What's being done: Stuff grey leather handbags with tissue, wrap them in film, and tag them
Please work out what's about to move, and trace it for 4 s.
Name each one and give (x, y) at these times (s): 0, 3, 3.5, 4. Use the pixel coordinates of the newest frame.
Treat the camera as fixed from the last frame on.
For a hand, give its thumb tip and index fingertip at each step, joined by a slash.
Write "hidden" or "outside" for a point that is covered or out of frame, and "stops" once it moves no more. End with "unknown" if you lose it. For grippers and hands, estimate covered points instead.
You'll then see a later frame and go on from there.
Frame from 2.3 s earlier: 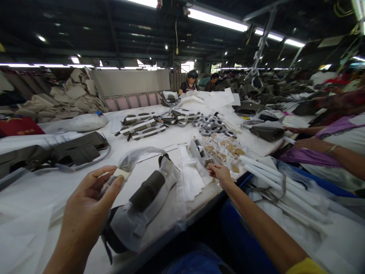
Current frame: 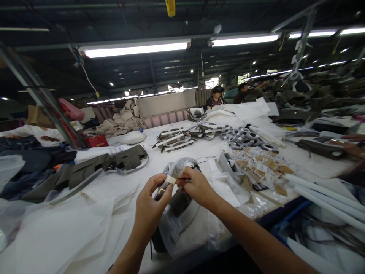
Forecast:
grey handbag with wrapped strap and padding: (176, 209) (177, 203) (185, 196) (182, 203)
brown hang tag with string: hidden hidden (266, 141) (234, 186)
right hand: (178, 182)/(176, 180) (264, 160)/(266, 158) (267, 133)/(266, 137) (225, 157)/(226, 160)

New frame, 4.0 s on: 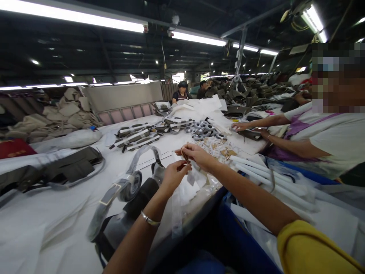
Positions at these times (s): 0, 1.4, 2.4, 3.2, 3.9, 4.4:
brown hang tag with string: (190, 175) (182, 159) (187, 166) (194, 164) (179, 183) (160, 194)
left hand: (193, 164)/(192, 162) (177, 156)/(180, 157) (183, 160)/(183, 163) (176, 152)/(177, 157) (184, 154)/(186, 156) (172, 159)/(174, 156)
right hand: (180, 149)/(182, 152) (185, 157)/(185, 155) (187, 168)/(185, 164) (198, 167)/(194, 164) (174, 196)/(183, 163) (161, 202)/(162, 175)

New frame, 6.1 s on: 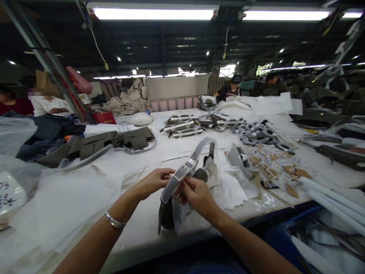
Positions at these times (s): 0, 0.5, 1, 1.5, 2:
grey handbag with wrapped strap and padding: (185, 194) (186, 192) (181, 197) (184, 196) (192, 186)
brown hang tag with string: (181, 192) (179, 190) (169, 181) (162, 181) (186, 216)
left hand: (179, 184)/(182, 177) (151, 170)/(152, 161) (175, 181)/(175, 159) (157, 176)/(151, 159) (190, 250)/(212, 242)
right hand: (179, 180)/(172, 181) (188, 193)/(187, 192) (169, 181)/(170, 150) (181, 178)/(177, 169) (177, 189)/(170, 189)

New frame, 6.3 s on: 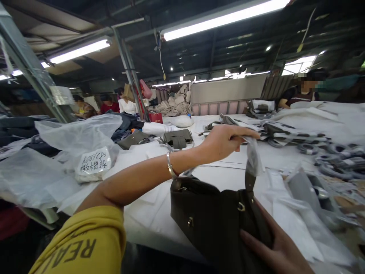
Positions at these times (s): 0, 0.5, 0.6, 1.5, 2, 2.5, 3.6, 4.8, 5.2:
grey leather handbag with gold clasp: (217, 225) (222, 195) (221, 194) (214, 209) (217, 206) (215, 205) (210, 207) (217, 202) (216, 205)
white tissue sheet: hidden hidden hidden (141, 172) (141, 172) (133, 173) (207, 200) (219, 199) (218, 205)
left hand: (239, 137)/(256, 136) (206, 202)/(209, 185) (202, 212)/(204, 189) (206, 236)/(217, 222) (218, 243)/(219, 223) (215, 240)/(220, 220) (214, 240)/(215, 219) (220, 218)/(221, 207) (209, 212)/(212, 199)
right hand: (244, 225)/(249, 193) (243, 222)/(241, 199) (244, 219)/(239, 197) (230, 243)/(220, 216) (162, 187)/(160, 180) (146, 168)/(147, 167) (215, 212)/(216, 215) (221, 224)/(211, 203) (222, 221)/(215, 207)

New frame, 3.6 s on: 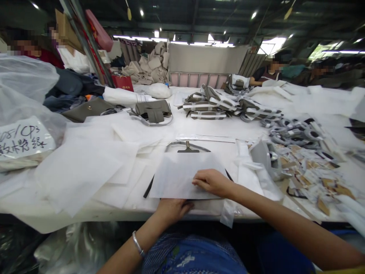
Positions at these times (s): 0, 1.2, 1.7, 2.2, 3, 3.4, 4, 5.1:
grey leather handbag with gold clasp: (188, 179) (196, 174) (194, 177) (193, 176) (192, 175) (192, 168) (193, 170) (192, 177)
white tissue sheet: (187, 174) (199, 172) (198, 177) (195, 177) (193, 164) (192, 158) (192, 161) (194, 169)
left hand: (191, 205)/(193, 189) (199, 189)/(200, 178) (188, 184)/(191, 171) (187, 185)/(193, 174) (185, 189)/(191, 174) (184, 169)/(183, 159) (183, 162)/(178, 167) (192, 192)/(195, 174)
right hand: (194, 184)/(194, 185) (198, 192)/(190, 175) (200, 190)/(193, 178) (200, 193)/(192, 182) (201, 187)/(193, 172) (200, 168)/(199, 159) (198, 165)/(200, 166) (194, 168)/(198, 166)

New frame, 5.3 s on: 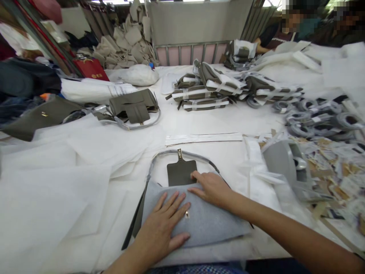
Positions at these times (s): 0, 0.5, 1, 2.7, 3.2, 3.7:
grey leather handbag with gold clasp: (188, 209) (190, 212) (186, 220) hidden hidden (191, 222)
white tissue sheet: (191, 216) (194, 217) (190, 227) hidden hidden (194, 225)
left hand: (186, 236)/(191, 206) (185, 239)/(190, 207) (184, 245)/(187, 218) unknown
right hand: (189, 187)/(193, 179) (184, 167)/(180, 159) (193, 216)/(180, 215) (328, 266)/(317, 253) unknown

